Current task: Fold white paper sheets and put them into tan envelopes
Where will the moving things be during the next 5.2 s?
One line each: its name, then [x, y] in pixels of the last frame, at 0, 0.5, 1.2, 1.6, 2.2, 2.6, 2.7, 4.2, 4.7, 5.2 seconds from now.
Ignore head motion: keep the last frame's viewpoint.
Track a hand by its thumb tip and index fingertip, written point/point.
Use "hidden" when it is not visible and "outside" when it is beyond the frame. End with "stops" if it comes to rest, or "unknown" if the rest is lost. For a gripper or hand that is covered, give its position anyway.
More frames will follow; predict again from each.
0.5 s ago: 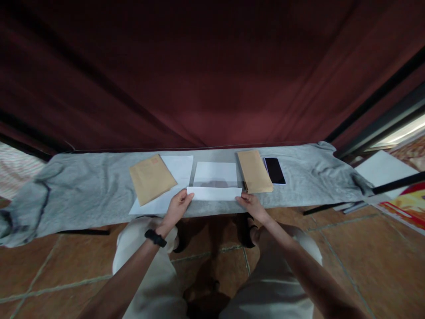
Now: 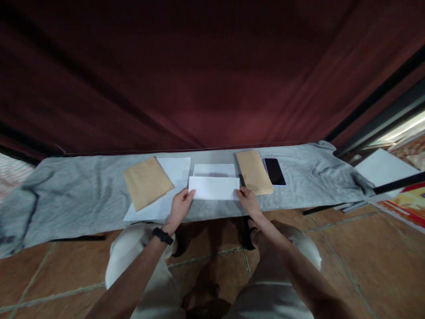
left hand: [194, 192]/[191, 200] [194, 187]/[193, 194] [196, 180]/[195, 185] [195, 179]/[194, 185] [196, 173]/[195, 180] [195, 179]/[194, 182] [195, 179]/[194, 182] [195, 178]/[194, 176] [217, 183]/[217, 173] [207, 182]/[203, 172]
right hand: [236, 190]/[236, 196] [235, 189]/[235, 191] [233, 184]/[236, 185] [235, 187]/[233, 190] [236, 186]/[233, 188] [237, 185]/[234, 187] [237, 185]/[235, 185] [215, 188]/[216, 178] [217, 189]/[216, 179] [221, 188]/[225, 177]

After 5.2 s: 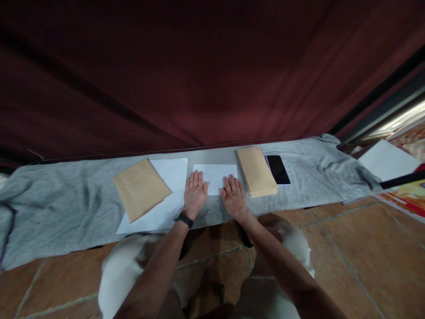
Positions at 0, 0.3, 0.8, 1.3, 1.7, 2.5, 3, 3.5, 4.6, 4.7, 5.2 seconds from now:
left hand: [206, 185]/[202, 174] [200, 185]/[196, 175] [195, 185]/[190, 179] [194, 192]/[194, 194] [196, 193]/[193, 194] [218, 185]/[215, 175] [212, 186]/[208, 174] [210, 186]/[208, 175] [213, 198]/[208, 185] [210, 199]/[203, 186] [206, 192]/[204, 180]
right hand: [223, 191]/[226, 179] [225, 191]/[229, 179] [227, 190]/[230, 179] [223, 192]/[225, 180] [211, 191]/[213, 180] [218, 187]/[216, 176] [225, 180]/[230, 171] [213, 179]/[213, 171] [221, 179]/[225, 169] stops

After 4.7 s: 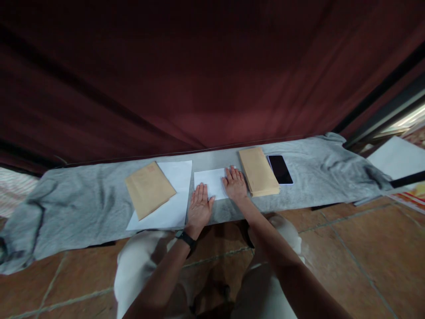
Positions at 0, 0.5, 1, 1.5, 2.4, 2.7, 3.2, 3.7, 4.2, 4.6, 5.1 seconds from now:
left hand: [213, 198]/[206, 186] [209, 192]/[208, 180] [208, 176]/[207, 170] [201, 177]/[198, 178] [201, 202]/[198, 201] [199, 204]/[197, 202] [227, 192]/[229, 183] [213, 181]/[214, 171] [211, 215]/[214, 204] [198, 196]/[196, 202] [198, 185]/[197, 191]
right hand: [224, 179]/[227, 169] [224, 179]/[227, 169] [224, 179]/[227, 169] [225, 178]/[228, 169] [232, 204]/[221, 198] [230, 206]/[221, 201] [227, 211]/[221, 197] [228, 211]/[220, 197] [230, 205]/[221, 200] [228, 193]/[227, 197] [228, 185]/[229, 189]

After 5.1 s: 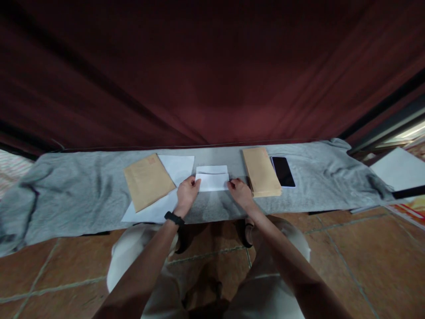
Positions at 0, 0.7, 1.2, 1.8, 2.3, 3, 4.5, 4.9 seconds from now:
left hand: [199, 180]/[197, 187] [199, 173]/[197, 174] [200, 172]/[197, 172] [201, 172]/[198, 172] [201, 172]/[198, 173] [220, 181]/[216, 170] [206, 184]/[202, 173] [220, 188]/[218, 179]
right hand: [229, 183]/[229, 187] [227, 176]/[232, 182] [227, 176]/[230, 182] [218, 178]/[218, 169] [215, 181]/[218, 170] [220, 182]/[218, 171] [223, 175]/[227, 166] [228, 174]/[228, 171]

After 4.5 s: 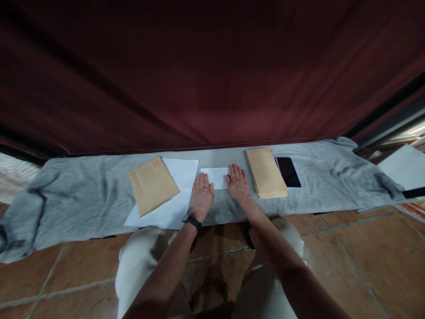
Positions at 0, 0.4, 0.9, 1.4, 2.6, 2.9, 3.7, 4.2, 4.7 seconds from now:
white paper sheet: [216, 178] [216, 178] [214, 175] [217, 180] [221, 190] stops
left hand: [211, 186]/[206, 175] [224, 190]/[222, 180] [221, 177]/[221, 172] [209, 186]/[208, 187] [213, 194]/[210, 187] [224, 190]/[216, 179] [218, 195]/[208, 182] [217, 196]/[207, 184] [214, 209]/[210, 195]
right hand: [227, 177]/[231, 167] [233, 176]/[232, 173] [230, 168]/[224, 172] [230, 180]/[227, 178] [215, 198]/[211, 186] [217, 199]/[212, 186] [228, 192]/[230, 180] [224, 192]/[224, 181] [220, 195]/[219, 184]

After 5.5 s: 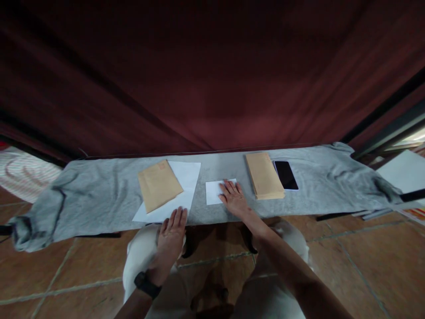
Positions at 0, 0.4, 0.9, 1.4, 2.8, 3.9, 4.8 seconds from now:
left hand: [179, 229]/[186, 211] [182, 217]/[191, 205] [183, 208]/[189, 196] [216, 196]/[214, 185] [218, 197]/[216, 185] [220, 218]/[216, 203] [221, 221]/[216, 205]

